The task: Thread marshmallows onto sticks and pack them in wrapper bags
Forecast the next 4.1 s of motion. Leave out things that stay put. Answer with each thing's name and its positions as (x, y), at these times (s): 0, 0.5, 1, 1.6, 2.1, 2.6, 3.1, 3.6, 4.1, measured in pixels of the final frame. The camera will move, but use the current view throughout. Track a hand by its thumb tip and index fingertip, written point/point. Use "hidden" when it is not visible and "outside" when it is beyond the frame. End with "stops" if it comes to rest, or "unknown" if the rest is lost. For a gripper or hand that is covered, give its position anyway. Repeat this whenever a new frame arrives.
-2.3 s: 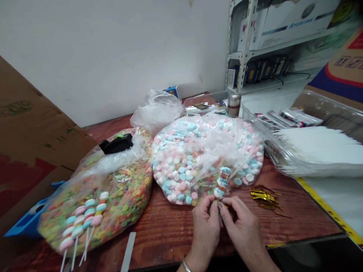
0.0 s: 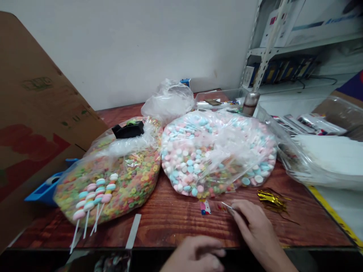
clear printed wrapper bag: (216, 208) (209, 209) (198, 214) (192, 211) (196, 214) (197, 213) (215, 223) (200, 205) (195, 205)
left hand: (232, 262)/(233, 242) (211, 206)/(217, 200) (203, 208)/(202, 207) (190, 202)/(192, 196) (198, 207)/(198, 208) (203, 207)/(201, 208) (217, 245)/(219, 241) (198, 203)/(197, 191) (194, 197)/(195, 198)
right hand: (234, 212)/(230, 212) (228, 215)/(224, 205) (216, 214)/(222, 226) (225, 222)/(220, 210) (216, 215)/(219, 226) (220, 212)/(222, 195) (215, 219)/(206, 213) (216, 199)/(218, 202) (216, 206)/(214, 212)

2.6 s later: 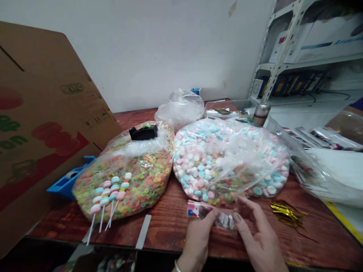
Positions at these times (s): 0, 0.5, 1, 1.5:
clear printed wrapper bag: (211, 215) (230, 226) (214, 208) (208, 208)
left hand: (217, 210)/(215, 211) (233, 249)/(235, 246) (213, 205)/(211, 194) (208, 199)/(208, 201)
right hand: (235, 217)/(235, 201) (231, 222)/(222, 215) (230, 203)/(231, 207) (230, 210)/(228, 217)

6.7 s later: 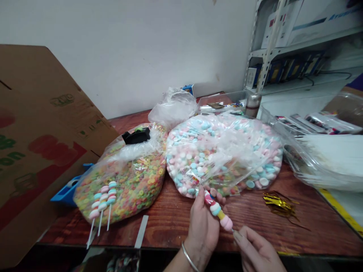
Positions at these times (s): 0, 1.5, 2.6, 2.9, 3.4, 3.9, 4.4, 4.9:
left hand: (202, 186)/(209, 189) (201, 180)/(208, 180) (204, 181)/(212, 184) (206, 182)/(207, 184) (207, 182)/(213, 189) (209, 184)/(211, 181) (207, 183)/(216, 186) (209, 185)/(210, 183)
right hand: (235, 232)/(240, 248) (233, 235)/(232, 240) (238, 227)/(233, 241) (235, 231)/(233, 240) (237, 226)/(235, 239) (238, 224)/(242, 249) (234, 233)/(231, 242) (235, 227)/(232, 236)

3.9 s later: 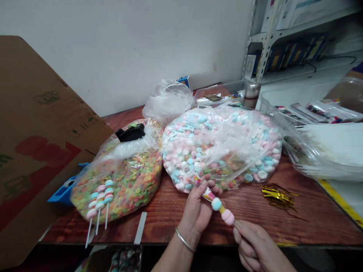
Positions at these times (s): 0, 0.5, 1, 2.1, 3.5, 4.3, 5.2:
marshmallow skewer with white, blue and pink pieces: (220, 208) (219, 208) (219, 206) (219, 206) (213, 198) (213, 199) (215, 197)
left hand: (205, 180)/(208, 177) (204, 179)/(213, 182) (205, 181)/(207, 179) (207, 182)/(213, 185) (202, 177)/(204, 177) (199, 176)/(201, 174) (211, 185)/(213, 184)
right hand: (236, 219)/(239, 243) (232, 228)/(229, 237) (232, 223)/(229, 230) (233, 224)/(236, 238) (229, 215)/(226, 228) (229, 222)/(227, 228) (229, 220)/(227, 225)

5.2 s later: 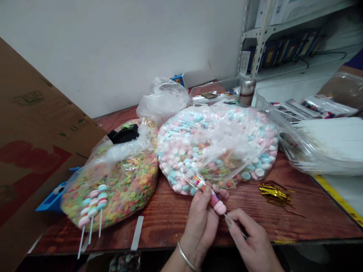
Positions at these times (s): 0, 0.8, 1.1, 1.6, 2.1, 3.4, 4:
marshmallow skewer with white, blue and pink pieces: (213, 199) (212, 200) (214, 201) (212, 196) (206, 190) (221, 203) (225, 190)
clear printed wrapper bag: (202, 185) (202, 189) (204, 192) (210, 194) (205, 188) (220, 198) (225, 187)
left hand: (209, 187)/(211, 185) (202, 174)/(205, 175) (202, 175)/(207, 173) (213, 184)/(218, 185) (220, 195)/(232, 196) (232, 219)/(233, 217) (228, 198)/(227, 201)
right hand: (228, 222)/(226, 228) (228, 221)/(227, 230) (229, 216)/(231, 231) (227, 220)/(225, 227) (226, 211)/(220, 213) (224, 218)/(224, 229) (300, 211)/(296, 216)

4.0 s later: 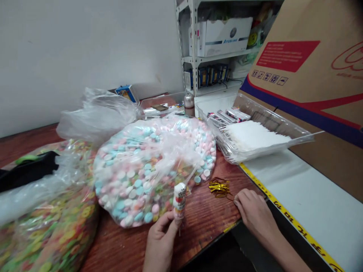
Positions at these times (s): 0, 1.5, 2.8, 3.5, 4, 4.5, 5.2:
marshmallow skewer with white, blue and pink pieces: (179, 207) (179, 201) (178, 212) (173, 226) hidden hidden hidden
clear printed wrapper bag: (179, 204) (180, 199) (178, 209) (173, 224) hidden hidden hidden
gold twist tie: (232, 199) (177, 219) (176, 234) (184, 243) hidden hidden hidden
left hand: (181, 216)/(182, 218) (176, 214)/(180, 216) (176, 230)/(178, 211) (164, 261)/(179, 244) unknown
right hand: (237, 200)/(236, 205) (181, 221)/(180, 210) (181, 229)/(180, 234) (179, 249)/(188, 259) (177, 253)/(174, 263) (191, 209)/(186, 201) (195, 213)/(193, 218)

